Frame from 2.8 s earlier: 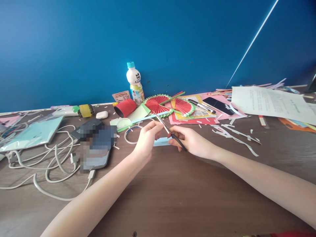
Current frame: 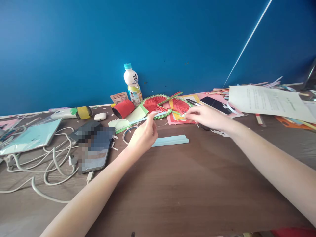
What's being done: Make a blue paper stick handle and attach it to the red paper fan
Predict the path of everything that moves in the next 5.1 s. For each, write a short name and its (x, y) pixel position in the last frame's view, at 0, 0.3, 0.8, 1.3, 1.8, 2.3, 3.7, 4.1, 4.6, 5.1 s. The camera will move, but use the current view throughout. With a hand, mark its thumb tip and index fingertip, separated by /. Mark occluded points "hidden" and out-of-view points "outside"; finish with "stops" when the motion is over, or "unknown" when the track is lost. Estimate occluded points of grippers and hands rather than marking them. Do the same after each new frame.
folded light blue paper: (164, 141) (164, 141) (164, 141) (175, 141) (185, 140) (181, 143) stops
white tape strip: (179, 113) (171, 124) (176, 113) (174, 133) (173, 137) (168, 142) stops
white tape strip: (159, 112) (168, 118) (149, 106) (151, 118) (165, 123) (160, 123) (163, 126) (163, 127) (166, 128) (166, 127)
left hand: (153, 132)/(159, 114) (157, 135)/(168, 120) (156, 125)/(150, 109) (150, 139)/(154, 123) (167, 151)/(168, 128) (160, 141)/(164, 129) (161, 144)/(165, 132) (161, 145)/(166, 133) stops
right hand: (187, 118)/(186, 120) (170, 130)/(173, 136) (176, 124)/(179, 126) (179, 129)/(185, 132) (180, 132)/(185, 135) (173, 138)/(178, 141) (174, 140)/(180, 143) stops

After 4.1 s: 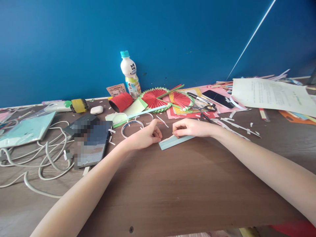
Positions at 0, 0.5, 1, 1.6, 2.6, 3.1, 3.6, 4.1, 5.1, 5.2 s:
folded light blue paper: (181, 140) (181, 140) (180, 140) (181, 140) (181, 140) (181, 139) (179, 137) (179, 137) (171, 145) (171, 145)
white tape strip: (162, 120) (166, 122) (166, 121) (165, 120) (164, 119) (164, 119) (168, 116) (170, 121) (176, 136) (176, 137)
left hand: (160, 140)/(165, 127) (160, 142)/(168, 128) (160, 142)/(168, 126) (160, 142)/(167, 125) (160, 142)/(167, 125) (160, 142)/(167, 124) (158, 136)/(170, 120) (157, 132)/(166, 124) (163, 134)/(166, 136) (163, 135)/(166, 137)
right hand: (174, 135)/(179, 138) (176, 135)/(180, 138) (175, 136)/(179, 137) (175, 136)/(181, 135) (175, 137)/(184, 135) (181, 133)/(190, 132) (177, 119)/(174, 121) (180, 122)/(181, 125) (185, 134)/(189, 136) (186, 135)/(189, 137)

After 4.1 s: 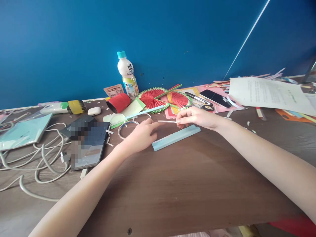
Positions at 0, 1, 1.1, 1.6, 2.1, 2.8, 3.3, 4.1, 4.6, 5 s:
folded light blue paper: (176, 138) (169, 145) (169, 145) (169, 146) (169, 146) (170, 146) (170, 146) (170, 145) (169, 143) (169, 139)
white tape strip: (167, 121) (174, 137) (174, 137) (174, 138) (175, 138) (175, 138) (176, 138) (176, 137) (175, 138) (174, 134)
left hand: (154, 133)/(164, 124) (160, 135)/(163, 137) (161, 136)/(164, 138) (164, 136)/(165, 139) (169, 140)/(165, 140) (169, 140)/(166, 139) (169, 140)/(165, 139) (169, 140)/(165, 140) (166, 137)/(164, 139) (165, 138)/(164, 142)
right hand: (177, 122)/(179, 125) (183, 134)/(187, 137) (183, 135)/(187, 137) (183, 135)/(187, 138) (184, 135)/(189, 137) (183, 137)/(190, 137) (183, 137)/(191, 135) (184, 134)/(194, 131) (183, 140)/(187, 136) (183, 136)/(183, 132)

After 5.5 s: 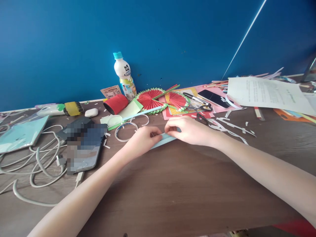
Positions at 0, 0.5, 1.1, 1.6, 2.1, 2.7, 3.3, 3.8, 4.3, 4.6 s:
folded light blue paper: (164, 140) (164, 143) (164, 143) (160, 138) (162, 138) (172, 134) (175, 141) (178, 145) stops
left hand: (162, 137)/(161, 141) (162, 138)/(164, 143) (163, 138)/(164, 143) (158, 135)/(158, 139) (160, 137)/(159, 141) (156, 135)/(154, 139) (157, 136)/(160, 133) (162, 137)/(162, 139) stops
right hand: (171, 132)/(169, 136) (169, 134)/(170, 137) (171, 134)/(170, 137) (193, 108)/(193, 110) (185, 110)/(183, 112) (178, 127)/(178, 131) (173, 135)/(170, 139) (171, 138)/(168, 143) stops

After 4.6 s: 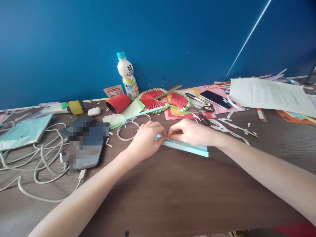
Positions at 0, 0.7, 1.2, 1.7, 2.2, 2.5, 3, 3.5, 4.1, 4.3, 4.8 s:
folded light blue paper: (180, 145) (180, 147) (178, 137) (178, 133) (178, 136) stops
left hand: (164, 137)/(165, 140) (162, 138)/(164, 140) (141, 123)/(143, 125) (134, 113)/(134, 118) (156, 128)/(157, 131) (156, 129)/(157, 133) (159, 132)/(158, 135) (156, 131)/(156, 134) (154, 133)/(155, 132) (154, 134)/(155, 129) (154, 136)/(155, 133)
right hand: (173, 138)/(169, 143) (172, 138)/(168, 143) (178, 132)/(174, 136) (177, 130)/(174, 132) (176, 131)/(172, 134) (175, 129)/(170, 132) (173, 129)/(169, 133) (175, 130)/(170, 133) stops

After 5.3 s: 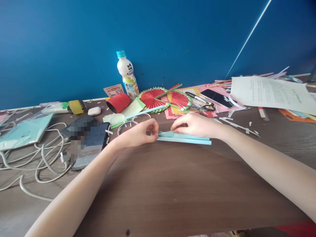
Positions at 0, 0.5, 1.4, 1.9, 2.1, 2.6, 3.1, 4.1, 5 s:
folded light blue paper: (181, 138) (182, 138) (181, 135) (180, 136) (180, 136) (180, 135) (181, 135) (175, 135) (171, 132)
left hand: (157, 138)/(157, 135) (156, 141)/(156, 135) (153, 130)/(152, 128) (152, 132)/(154, 132) (152, 132)/(154, 133) (154, 131)/(154, 132) (153, 131)/(155, 131) (159, 132)/(160, 133) (160, 135)/(160, 135)
right hand: (177, 130)/(171, 134) (177, 131)/(171, 135) (178, 129)/(173, 133) (178, 129)/(173, 133) (178, 130)/(173, 134) (178, 129)/(175, 131) (179, 130)/(176, 133) (174, 129)/(172, 130) (174, 119)/(174, 123)

